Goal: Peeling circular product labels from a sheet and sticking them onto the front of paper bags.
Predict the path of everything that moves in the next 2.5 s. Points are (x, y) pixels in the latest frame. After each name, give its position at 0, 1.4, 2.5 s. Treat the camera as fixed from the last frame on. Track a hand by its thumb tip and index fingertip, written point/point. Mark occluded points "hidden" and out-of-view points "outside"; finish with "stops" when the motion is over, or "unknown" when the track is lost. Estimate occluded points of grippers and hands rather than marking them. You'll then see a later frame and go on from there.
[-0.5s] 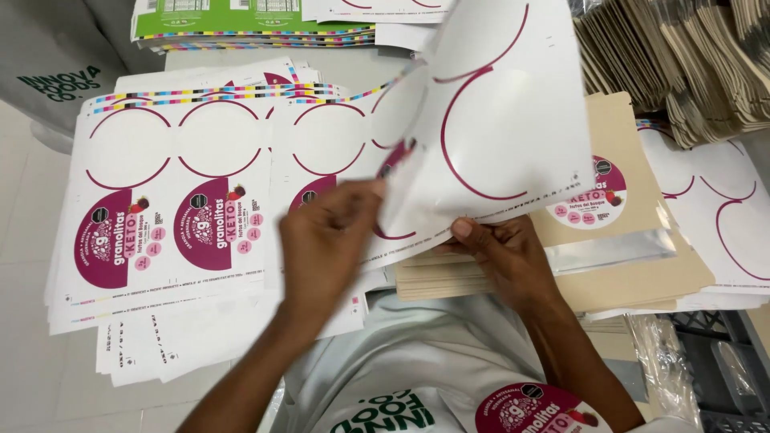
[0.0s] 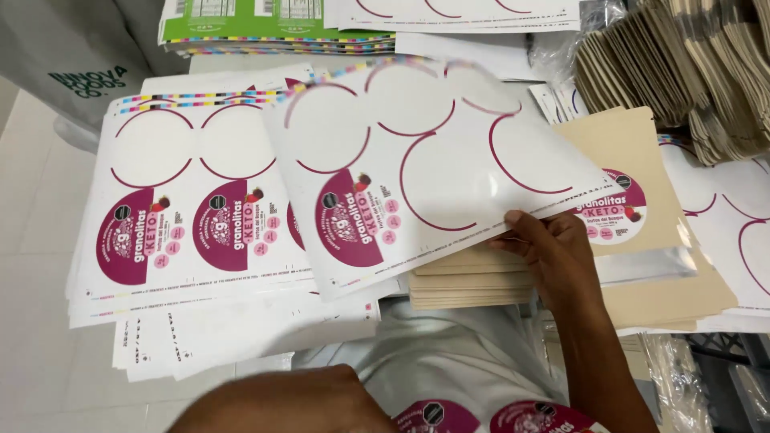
white label backing sheet: (427, 174) outside outside
round magenta and white granolitas label: (359, 218) (240, 83) (465, 157)
round magenta and white granolitas label: (433, 420) (418, 397) (418, 397)
left hand: outside (189, 100)/(202, 103) (436, 134)/(423, 149)
right hand: (508, 214)/(513, 240) (467, 15)/(463, 25) (494, 131)/(498, 139)

